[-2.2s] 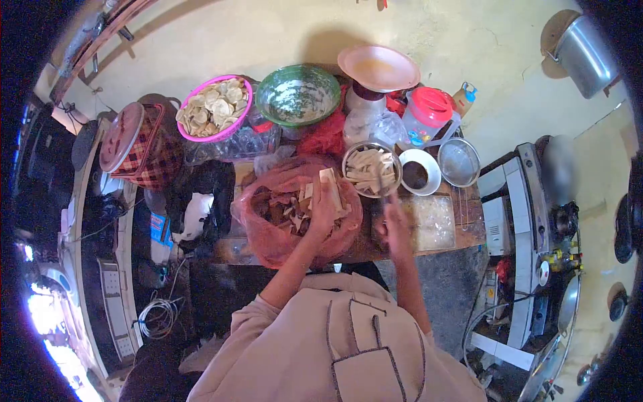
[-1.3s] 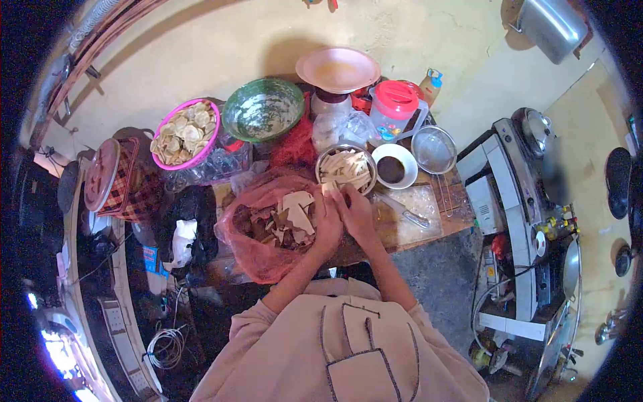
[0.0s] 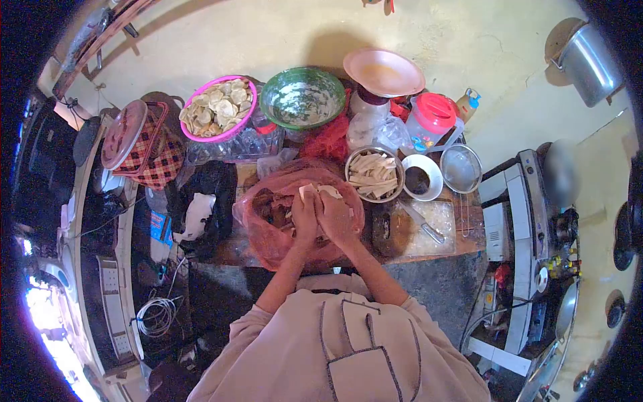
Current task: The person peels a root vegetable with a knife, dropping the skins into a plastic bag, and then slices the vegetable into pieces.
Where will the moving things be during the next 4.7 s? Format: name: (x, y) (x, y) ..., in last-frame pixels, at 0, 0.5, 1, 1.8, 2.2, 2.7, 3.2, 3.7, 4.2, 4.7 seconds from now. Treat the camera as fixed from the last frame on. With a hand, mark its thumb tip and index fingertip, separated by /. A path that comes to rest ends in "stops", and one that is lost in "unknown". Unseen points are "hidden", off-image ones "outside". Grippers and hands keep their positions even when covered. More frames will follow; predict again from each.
steel kitchen knife: (420, 221) (420, 221) (420, 221) (420, 221) (420, 221) (420, 221) (420, 221) (421, 221) (425, 223) (404, 231)
white peeled cassava piece: (308, 197) (303, 203) (297, 196) (295, 192) (310, 193) (314, 195) (288, 196) (293, 207) (285, 223) (312, 201)
left hand: (306, 190)/(312, 192) (284, 187)/(303, 190) (282, 181)/(295, 182) (283, 171)/(297, 179) (294, 180)/(311, 181) (315, 183)/(314, 184) (275, 174)/(292, 179) (281, 188)/(297, 193) (272, 204)/(287, 208) (305, 178)/(321, 190)
right hand: (315, 197)/(320, 201) (334, 197)/(340, 192) (312, 196)/(314, 191) (322, 199)/(325, 191) (318, 192)/(322, 179) (326, 185)/(329, 186) (322, 188)/(329, 184) (433, 227)/(435, 220) (426, 243)/(433, 231) (401, 248)/(410, 235)

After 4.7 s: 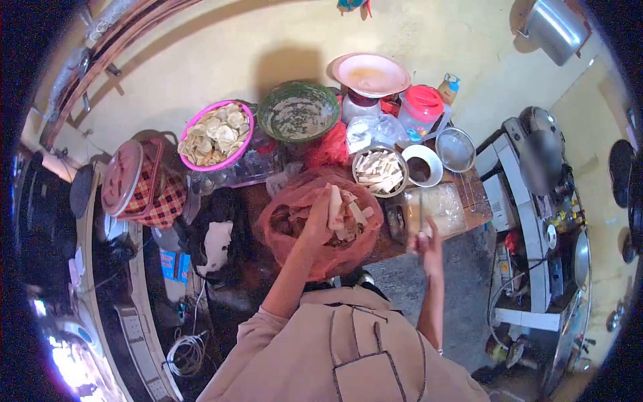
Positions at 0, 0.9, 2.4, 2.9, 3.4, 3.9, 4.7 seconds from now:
steel kitchen knife: (421, 216) (329, 206) (321, 208) (330, 204) (326, 202) (329, 204) (334, 198)
white peeled cassava piece: (336, 206) (324, 188) (320, 192) (319, 193) (319, 195) (320, 195) (325, 195)
left hand: (326, 185)/(341, 194) (301, 178)/(321, 173) (295, 180)/(315, 179) (297, 179)/(314, 178) (298, 176)/(315, 177) (302, 176)/(317, 176) (308, 179)/(317, 171)
right hand: (423, 232)/(427, 218) (342, 222)/(348, 201) (334, 221)/(339, 200) (337, 215)/(334, 211) (336, 217)/(338, 208) (338, 215)/(336, 218) (344, 211)/(335, 219)

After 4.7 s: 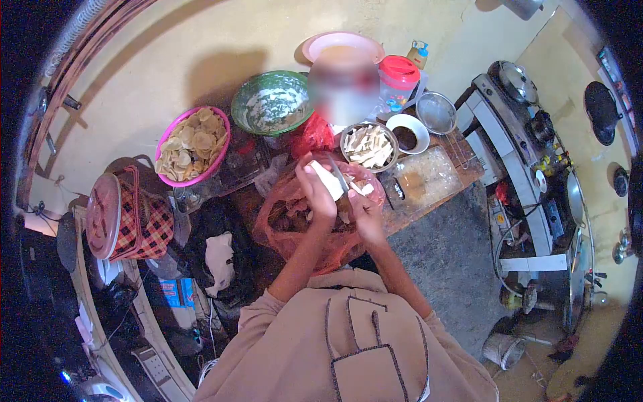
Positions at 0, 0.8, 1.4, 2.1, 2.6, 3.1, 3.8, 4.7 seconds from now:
left hand: (306, 167)/(313, 157) (319, 171)/(323, 167) (325, 174)/(323, 164) (325, 176)/(325, 165) (324, 183)/(326, 170) (312, 185)/(316, 170) (318, 187)/(320, 173) (314, 195)/(314, 173)
right hand: (350, 193)/(342, 203) (351, 194)/(342, 198) (352, 197)/(348, 196) (353, 194)/(345, 191) (353, 197)/(341, 203) (346, 206)/(350, 184) (345, 207)/(338, 219) (348, 209)/(341, 227)

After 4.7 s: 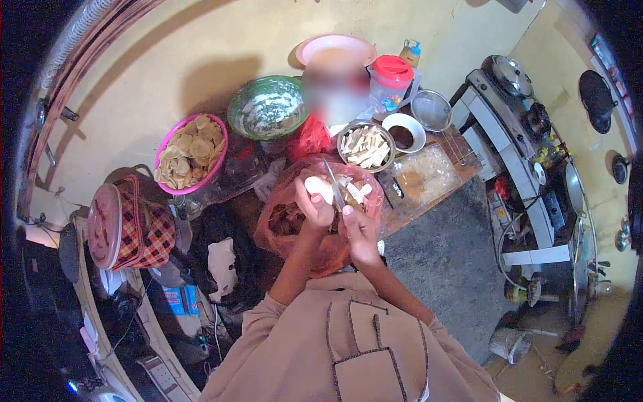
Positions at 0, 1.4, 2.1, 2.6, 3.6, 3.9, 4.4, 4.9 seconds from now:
steel kitchen knife: (337, 191) (371, 172) (320, 197) (320, 191) (336, 186) (335, 187) (313, 201) (322, 197)
white peeled cassava piece: (320, 189) (300, 194) (305, 195) (311, 200) (306, 206) (287, 192) (299, 189) (302, 187)
left hand: (313, 196)/(311, 175) (294, 197)/(290, 193) (288, 190)/(298, 180) (312, 204)/(295, 189) (296, 215)/(293, 196) (265, 194)/(279, 180) (279, 191)/(298, 179) (284, 189)/(299, 181)
right hand: (347, 209)/(341, 227) (379, 179)/(363, 180) (332, 205)/(327, 194) (332, 206)/(322, 208) (345, 192)/(334, 204) (343, 199)/(343, 206) (324, 212)/(322, 189) (333, 205)/(330, 201)

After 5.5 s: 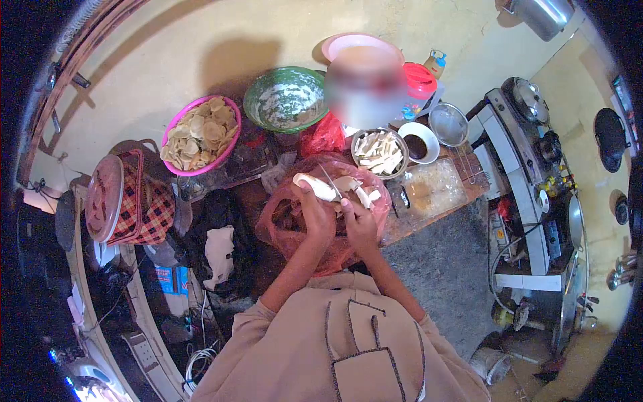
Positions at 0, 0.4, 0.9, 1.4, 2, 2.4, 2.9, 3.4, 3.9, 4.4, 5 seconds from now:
steel kitchen knife: (334, 188) (332, 192) (334, 195) (336, 193) (338, 189) (334, 191) (350, 188) (375, 191) (413, 202) (445, 195) (440, 184)
white peeled cassava piece: (314, 186) (315, 187) (318, 185) (319, 185) (314, 186) (317, 186) (311, 186) (325, 188) (357, 171) (396, 186) (412, 194)
left hand: (296, 185)/(308, 176) (300, 185)/(315, 178) (304, 181)/(314, 178) (308, 182)/(313, 177) (295, 182)/(309, 172) (299, 188)/(305, 177) (292, 176)/(310, 170) (320, 177)/(335, 172) (379, 168)/(367, 152) (421, 176)/(420, 165) (430, 196)/(434, 189)
right hand: (344, 205)/(339, 203) (342, 203)/(340, 198) (343, 202)/(341, 198) (343, 202)/(344, 207) (347, 201)/(338, 203) (344, 204)/(342, 206) (357, 199)/(351, 207) (387, 193)/(372, 198) (410, 212)/(429, 190) (443, 211)/(458, 190) (441, 199)/(454, 183)

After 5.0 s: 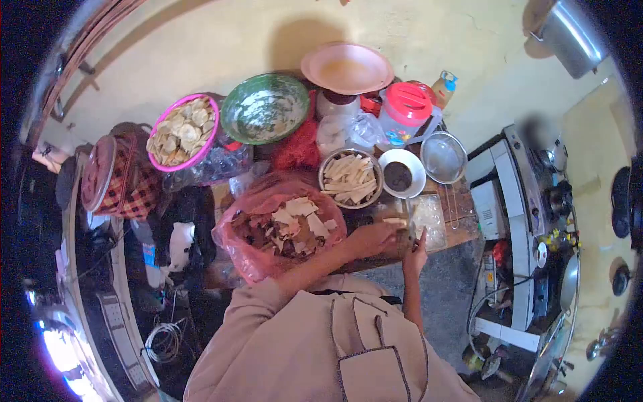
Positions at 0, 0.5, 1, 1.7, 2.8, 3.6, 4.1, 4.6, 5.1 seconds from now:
steel kitchen knife: (411, 225) (432, 233) (421, 243) (401, 279) (418, 230) (418, 232) (413, 235) (404, 235) (404, 231)
white peeled cassava piece: (394, 223) (406, 217) stops
brown unpeeled cassava root: hidden hidden (235, 227) (250, 227) (392, 223) (391, 225) (390, 221) (385, 226) (386, 225)
left hand: (390, 238)/(399, 230) (262, 233)/(247, 231) (239, 233)/(231, 219) (243, 230)/(234, 218) (394, 236)/(390, 218) (397, 235)/(396, 221) (385, 215)/(374, 207) (383, 238)/(380, 224) (381, 235)/(382, 222)
right hand: (407, 242)/(428, 227) (422, 250)/(440, 239) (409, 260)/(431, 252) (384, 296)/(405, 291) (419, 244)/(421, 245) (420, 242)/(425, 245) (418, 247)/(422, 251) (407, 250)/(410, 253) (407, 244)/(407, 250)

